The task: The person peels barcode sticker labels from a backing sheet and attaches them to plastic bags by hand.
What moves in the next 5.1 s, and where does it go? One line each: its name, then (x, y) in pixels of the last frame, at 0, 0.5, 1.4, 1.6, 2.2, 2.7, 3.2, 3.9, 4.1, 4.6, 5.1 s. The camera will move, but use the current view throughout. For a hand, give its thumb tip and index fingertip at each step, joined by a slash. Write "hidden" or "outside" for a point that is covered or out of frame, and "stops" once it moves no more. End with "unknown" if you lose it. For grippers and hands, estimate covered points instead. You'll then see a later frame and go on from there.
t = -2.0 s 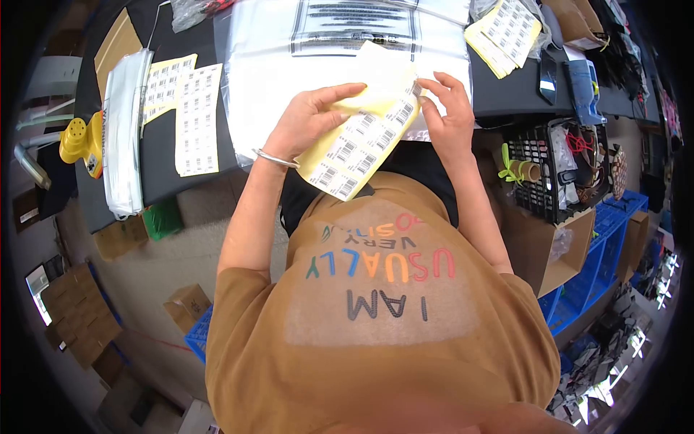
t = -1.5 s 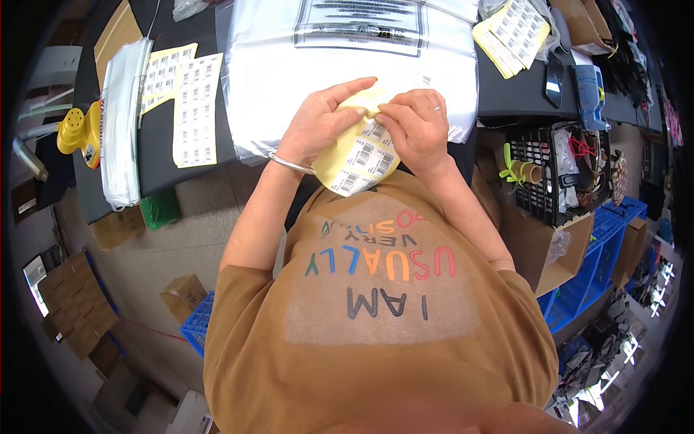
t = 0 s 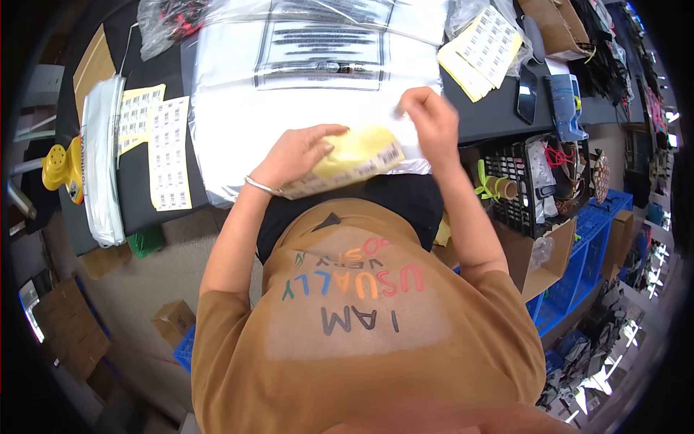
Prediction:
yellow barcode label backing sheet: (347, 161) (360, 157) (345, 192) (344, 193) (350, 198) (355, 193) (344, 147) (333, 127) (332, 151) (333, 176) (345, 151)
white barcode sticker: (397, 112) (393, 85) (395, 85) (395, 85) (395, 85) (395, 85) hidden hidden hidden hidden hidden
clear printed plastic bag: (321, 69) (321, 69) (314, 63) (316, 63) (312, 74) (312, 70) (315, 57) (325, 9) stops
left hand: (328, 144)/(341, 126) (348, 163)/(363, 155) (357, 198)/(369, 193) (357, 199)/(366, 195) (362, 208)/(373, 203) (363, 205)/(376, 202) (344, 164)/(364, 151) (316, 114)/(315, 86) (325, 126)/(319, 86) (314, 140)/(287, 100) (331, 165)/(333, 152)
right hand: (407, 106)/(405, 107) (404, 84)/(409, 84) (365, 143)/(364, 125) (359, 129)/(362, 124) (357, 138)/(364, 129) (357, 120)/(360, 122) (357, 115)/(364, 125) (379, 74)/(387, 41) (368, 131)/(364, 114) (350, 174)/(342, 165) (390, 143)/(398, 131)

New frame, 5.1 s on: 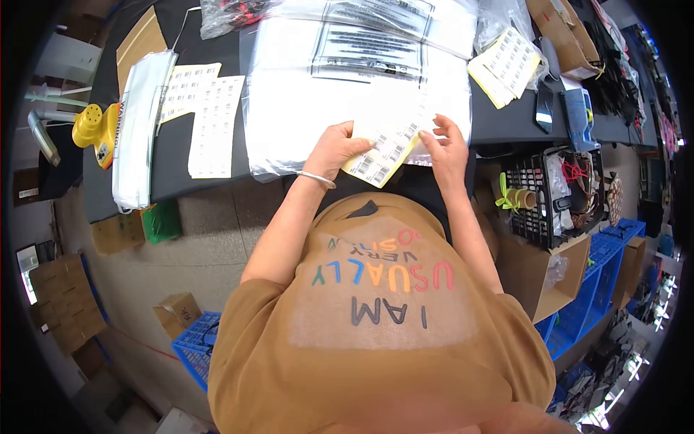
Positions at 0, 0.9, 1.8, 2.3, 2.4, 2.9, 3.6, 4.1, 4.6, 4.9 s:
yellow barcode label backing sheet: (388, 135) (382, 137) (390, 156) (390, 155) (389, 155) (395, 188) (393, 155) (389, 114) (379, 109) (383, 113)
white barcode sticker: hidden (396, 141) (431, 88) (432, 89) (431, 86) (435, 94) hidden hidden hidden hidden
clear printed plastic bag: (364, 65) (364, 65) (364, 65) (364, 65) (364, 65) (362, 73) (366, 68) outside (377, 19) (377, 19)
left hand: (376, 143)/(377, 135) (383, 138)/(378, 145) (362, 160)/(362, 155) (363, 158)/(361, 155) (361, 159)/(361, 156) (380, 195)/(377, 191) (367, 167)/(367, 159) (359, 126)/(350, 135) (376, 107)/(377, 107) (375, 138)/(375, 132)
right hand: (427, 131)/(434, 122) (398, 146)/(400, 146) (441, 94)/(443, 90) (428, 94)/(438, 93) (429, 91)/(443, 90) (390, 132)/(394, 121) (385, 98)/(390, 99) outside (401, 128)/(394, 125) (403, 126)/(402, 118)

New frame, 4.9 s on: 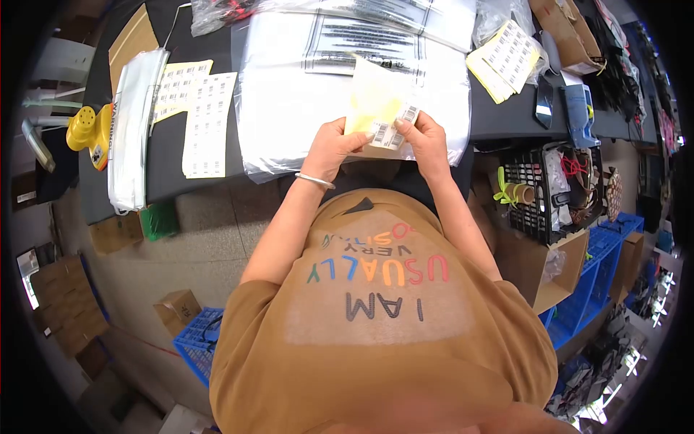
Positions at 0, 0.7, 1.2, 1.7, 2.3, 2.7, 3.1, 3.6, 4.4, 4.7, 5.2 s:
yellow barcode label backing sheet: (380, 109) (369, 137) (365, 140) (383, 159) (379, 154) (379, 153) (371, 161) (371, 166) (388, 153) (400, 159) (398, 159)
white barcode sticker: hidden (378, 141) (376, 146) (449, 88) (426, 85) (425, 83) (426, 84) hidden hidden hidden hidden
clear printed plastic bag: (360, 59) (360, 59) (360, 59) (360, 59) (360, 59) (360, 59) (360, 59) (357, 65) (360, 63) (364, 67) (379, 8)
left hand: (371, 135)/(371, 129) (367, 136)/(366, 137) (364, 134)/(362, 141) (340, 145)/(339, 138) (337, 143)/(340, 135) (337, 142)/(341, 133) (336, 163)/(333, 163) (344, 189)/(339, 192) (368, 164)/(360, 162) (365, 155)/(362, 154) (363, 152)/(359, 153)
right hand: (400, 122)/(399, 114) (383, 138)/(385, 135) (381, 148)/(385, 146) (453, 87)/(455, 87) (434, 86)/(439, 82) (421, 87)/(435, 80) (434, 86)/(434, 81) (391, 119)/(392, 115) (402, 93)/(408, 106) (397, 112)/(402, 115) outside/(501, 1)

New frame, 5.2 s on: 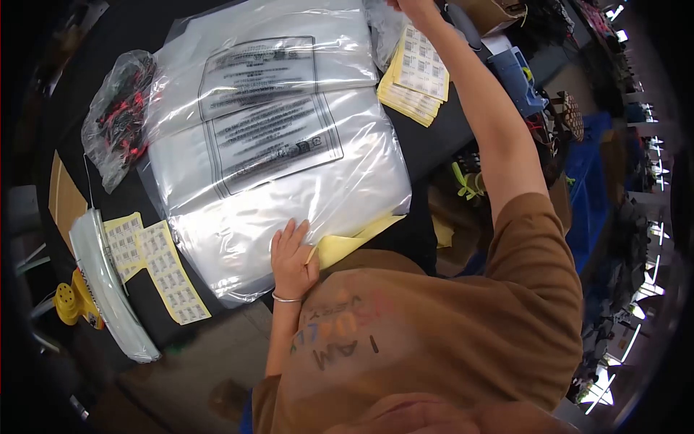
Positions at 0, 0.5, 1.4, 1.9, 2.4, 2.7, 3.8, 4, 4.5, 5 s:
yellow barcode label backing sheet: (349, 241) (343, 239) (285, 234) (273, 295) (261, 258) (260, 273) (321, 279) (321, 273) (324, 277) (328, 286)
stack of yellow label sheets: (415, 74) (422, 54) (427, 45) stops
left hand: (314, 253)/(311, 253) (309, 245)/(307, 245) (244, 250)/(253, 232) (232, 317)/(243, 292) (218, 309)/(200, 302) (310, 270)/(294, 254) (323, 262)/(317, 262) (321, 262)/(315, 259) (315, 264)/(312, 249) (300, 253)/(304, 246)
right hand: outside (409, 97)/(419, 68) (340, 189)/(336, 161) (302, 265)/(294, 266) (312, 246)/(303, 231) (316, 259)/(308, 252) (330, 261)/(333, 257) (329, 255)/(333, 251) (326, 250)/(322, 252) (329, 261)/(332, 263)

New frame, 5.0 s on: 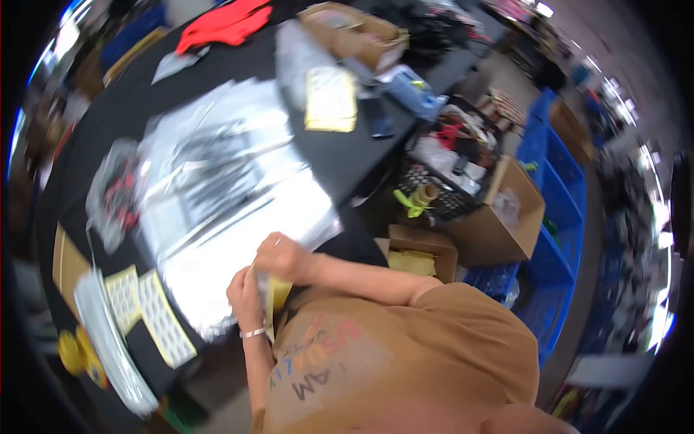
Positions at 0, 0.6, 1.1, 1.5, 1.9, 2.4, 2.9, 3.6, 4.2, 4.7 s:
yellow barcode label backing sheet: (275, 295) (280, 300) (279, 303) (283, 305) (282, 303) (282, 310) (280, 312) (286, 301) (281, 302) (268, 294)
left hand: (250, 271)/(255, 269) (259, 273)/(265, 274) (263, 274)/(269, 282) (273, 277)/(279, 284) (271, 273)/(278, 281) (280, 276)/(285, 283) (276, 280)/(279, 288) (272, 288)/(274, 273) (260, 282)/(265, 280) (252, 293)/(252, 288)
right hand: (266, 267)/(268, 267) (271, 272)/(274, 269) (275, 273)/(277, 272) (286, 281)/(288, 282) (284, 274)/(280, 272) (293, 281)/(283, 279) (293, 289)/(289, 283) (285, 268)/(275, 269) (274, 278)/(264, 277) (260, 272)/(263, 272)

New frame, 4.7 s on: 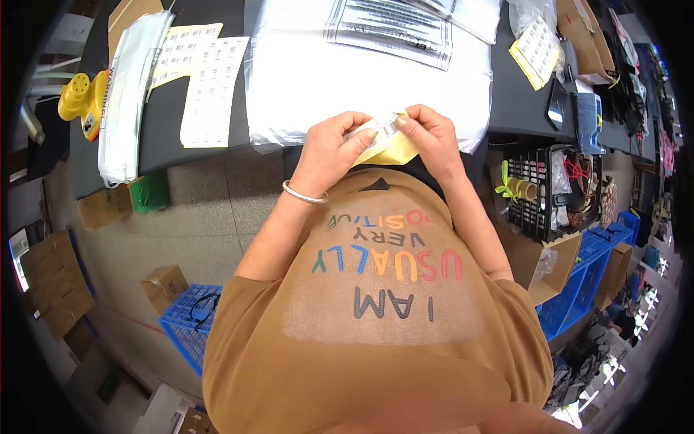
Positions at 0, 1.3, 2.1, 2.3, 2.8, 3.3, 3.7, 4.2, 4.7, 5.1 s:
yellow barcode label backing sheet: (385, 146) (387, 145) (395, 142) (394, 136) (387, 143) (387, 153) (407, 129) (398, 128) stops
white barcode sticker: (388, 126) (398, 125) (414, 112) (423, 113) (432, 111) (418, 114) (461, 68) (455, 74) stops
left hand: (370, 133)/(371, 127) (387, 135)/(397, 121) (389, 125)/(399, 104) (385, 124)/(400, 115) (382, 138)/(392, 131) (387, 131)/(406, 111) (394, 124)/(409, 103) (388, 118)/(402, 98) stops
right hand: (400, 120)/(397, 122) (410, 130)/(405, 128) (410, 133)/(421, 127) (427, 121)/(432, 119) (439, 119)/(440, 117) (437, 111)/(439, 107) (469, 68)/(467, 73) (460, 68)/(461, 76) stops

